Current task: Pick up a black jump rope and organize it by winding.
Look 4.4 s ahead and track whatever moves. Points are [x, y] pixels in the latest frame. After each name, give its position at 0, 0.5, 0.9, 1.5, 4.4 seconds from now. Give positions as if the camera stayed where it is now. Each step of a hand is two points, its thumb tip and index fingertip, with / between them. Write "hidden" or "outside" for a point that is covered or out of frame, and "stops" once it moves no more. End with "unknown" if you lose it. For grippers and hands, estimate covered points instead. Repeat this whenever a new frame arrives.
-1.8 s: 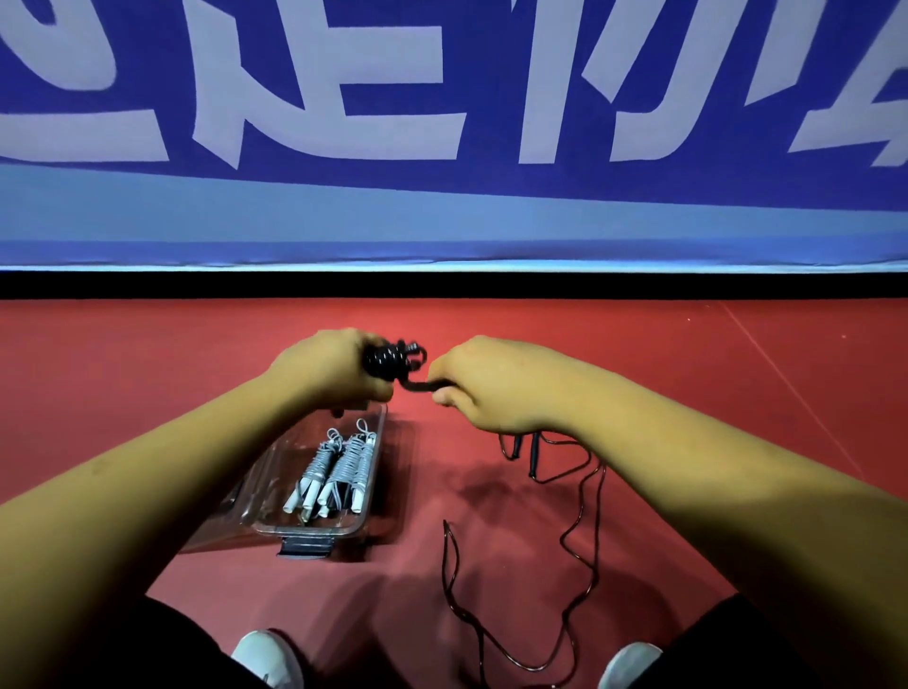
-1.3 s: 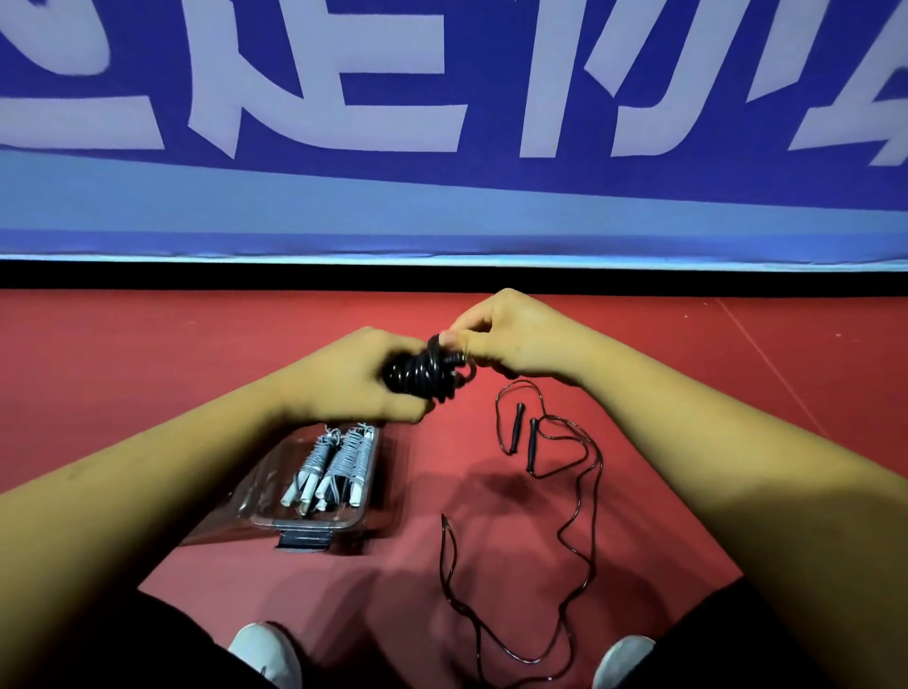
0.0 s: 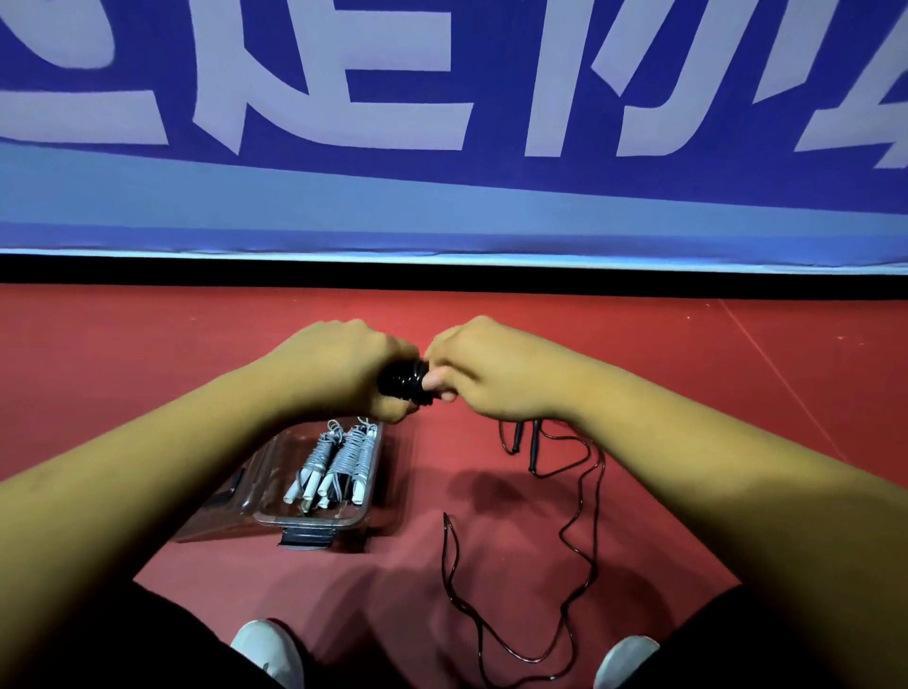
black jump rope: [402, 381] [419, 346] [420, 346] [403, 343] [377, 370]
left hand: [411, 398]/[408, 374] [464, 384]/[462, 304] [465, 302]/[462, 295] [424, 268]/[441, 281] [445, 305]/[452, 371]
right hand: [423, 373]/[448, 395] [445, 287]/[483, 330] [471, 276]/[475, 286] [454, 275]/[458, 299] [455, 323]/[436, 313]

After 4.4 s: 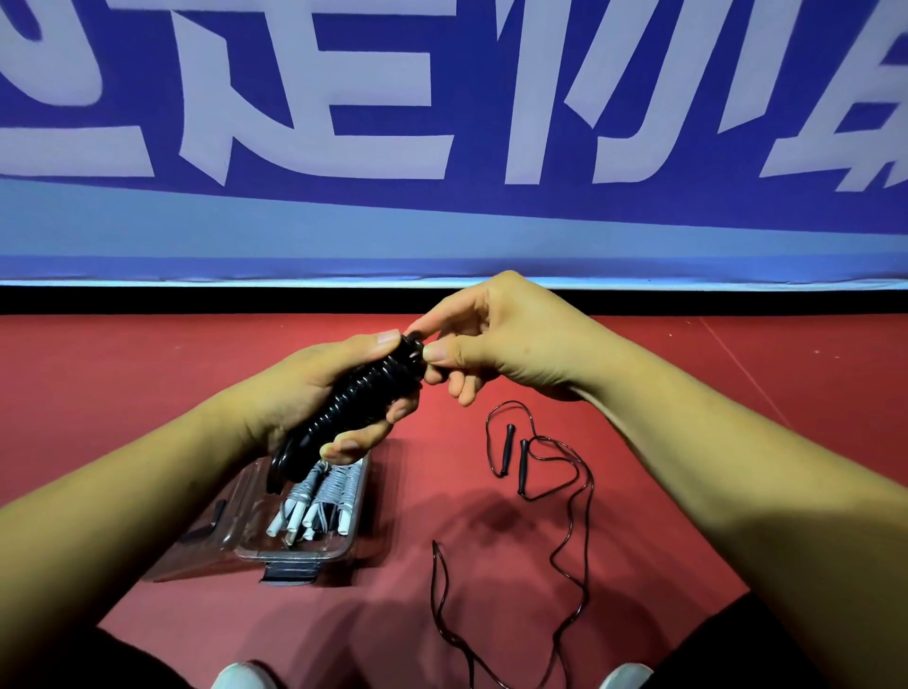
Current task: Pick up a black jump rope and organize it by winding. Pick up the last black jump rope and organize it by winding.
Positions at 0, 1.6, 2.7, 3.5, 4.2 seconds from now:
black jump rope: [352, 403] [352, 402] hidden [328, 488] [328, 488]
black jump rope: [556, 546] [556, 546] [556, 546] [495, 453] [369, 423]
left hand: [417, 339]/[426, 403] [371, 336]/[390, 368] [355, 447]/[339, 433] [445, 473]/[440, 474] [359, 304]/[367, 309]
right hand: [429, 354]/[412, 344] [388, 320]/[384, 349] [490, 493]/[514, 473] [487, 441]/[469, 431] [441, 386]/[433, 408]

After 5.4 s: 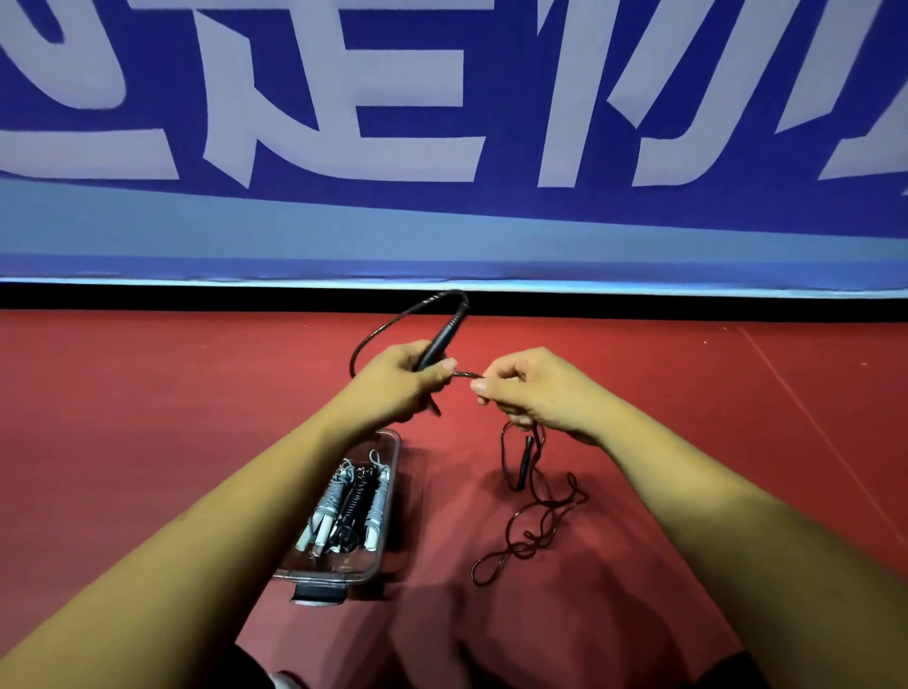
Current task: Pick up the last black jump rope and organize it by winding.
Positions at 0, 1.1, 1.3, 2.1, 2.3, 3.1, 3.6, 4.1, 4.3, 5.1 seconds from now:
black jump rope: [468, 375] [458, 384] [473, 385] [456, 411] [458, 440] [449, 406] [474, 411] [447, 440] [420, 442] [381, 426]
left hand: [450, 362]/[442, 374] [393, 380]/[400, 367] [456, 399]/[460, 397] [340, 382]/[333, 395] [402, 360]/[395, 360] [321, 348]/[316, 353] [478, 392]/[478, 349] [472, 381]/[452, 376] [430, 349]/[419, 346] [361, 347]/[342, 363]
right hand: [473, 383]/[486, 407] [495, 421]/[520, 423] [462, 399]/[472, 413] [547, 407]/[532, 422] [497, 413]/[486, 420] [593, 410]/[556, 413] [514, 389]/[486, 374] [511, 346]/[494, 332] [485, 448]/[444, 435] [477, 392]/[464, 384]

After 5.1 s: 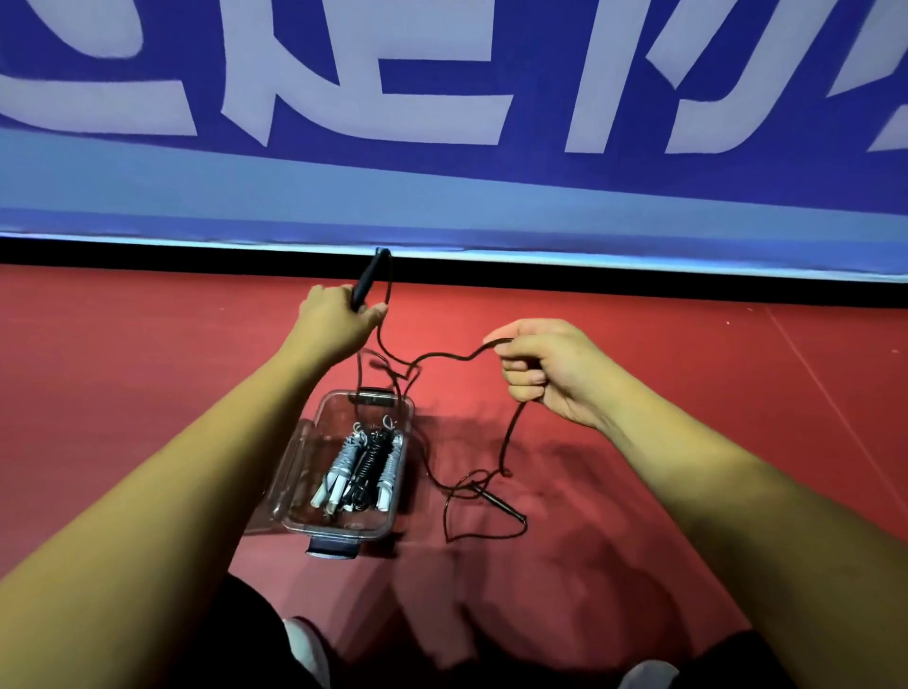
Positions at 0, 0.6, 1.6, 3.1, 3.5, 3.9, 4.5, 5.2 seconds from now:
black jump rope: [418, 364] [424, 365] [479, 403] [507, 345] [496, 354] [410, 283] [410, 313] [436, 328]
left hand: [382, 307]/[362, 322] [369, 284]/[348, 280] [456, 344]/[445, 362] [506, 358]/[514, 363] [499, 379]/[502, 393] [407, 259]/[399, 282] [400, 262]/[443, 276] [433, 332]/[426, 332]
right hand: [498, 356]/[486, 347] [574, 433]/[567, 440] [556, 344]/[558, 326] [534, 310]/[533, 292] [521, 333]/[527, 338] [504, 347]/[500, 371] [443, 391]/[436, 425] [507, 376]/[508, 381]

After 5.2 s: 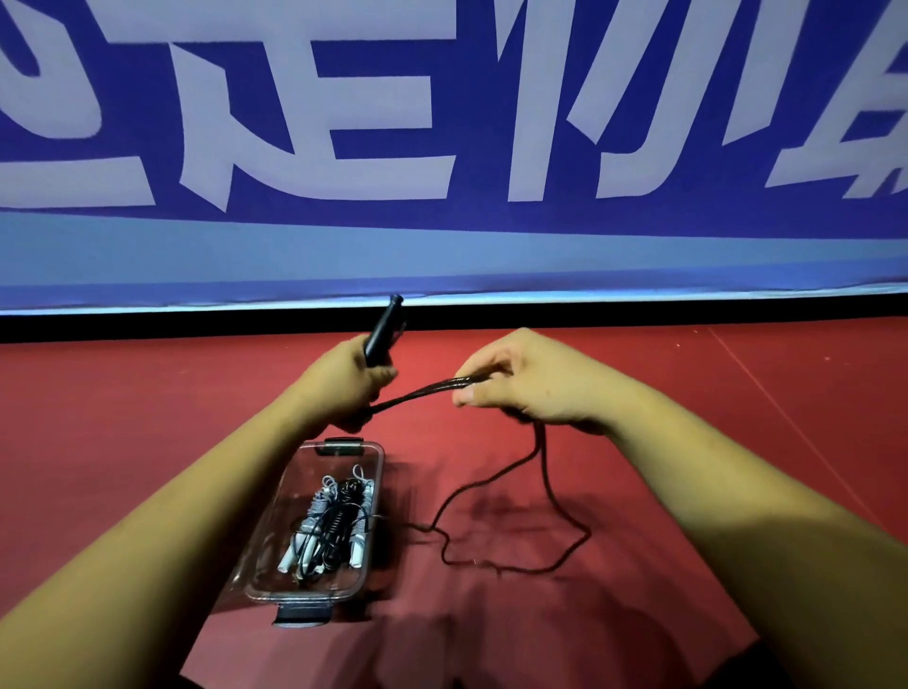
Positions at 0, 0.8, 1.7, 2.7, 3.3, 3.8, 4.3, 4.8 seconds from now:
black jump rope: [390, 362] [423, 421] [344, 349] [434, 376] [432, 454] [459, 409] [361, 343] [447, 468]
left hand: [390, 369]/[382, 369] [387, 457]/[392, 451] [324, 372]/[319, 354] [425, 412]/[440, 353] [420, 481]/[401, 467] [450, 448]/[464, 386] [351, 377]/[346, 356] [449, 506]/[426, 477]
right hand: [457, 400]/[459, 405] [495, 384]/[493, 387] [411, 448]/[417, 457] [465, 426]/[459, 448] [456, 402]/[461, 413] [485, 387]/[484, 401] [440, 432]/[429, 449] [475, 362]/[481, 374]

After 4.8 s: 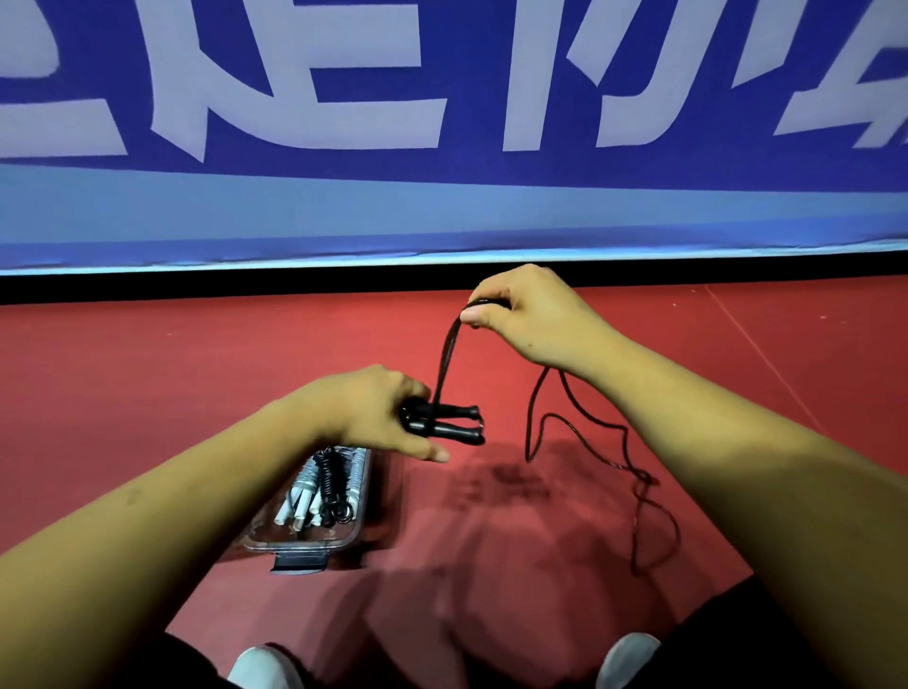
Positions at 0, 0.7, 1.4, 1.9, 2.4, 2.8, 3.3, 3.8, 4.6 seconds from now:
black jump rope: [434, 419] [408, 330] [450, 411] [391, 308] [412, 367] [450, 370] [364, 310] [441, 389] [365, 301]
left hand: [436, 457]/[414, 429] [403, 357]/[404, 334] [462, 443]/[429, 427] [394, 339]/[387, 310] [392, 393]/[396, 376] [463, 405]/[449, 377] [377, 334]/[361, 302] [457, 427]/[441, 389] [384, 317]/[364, 295]
right hand: [462, 310]/[469, 323] [445, 370]/[456, 409] [446, 360]/[470, 346] [450, 377]/[464, 384] [426, 338]/[428, 343] [454, 319]/[455, 320] [420, 367]/[442, 390] [442, 332]/[459, 328] [446, 365]/[429, 388]

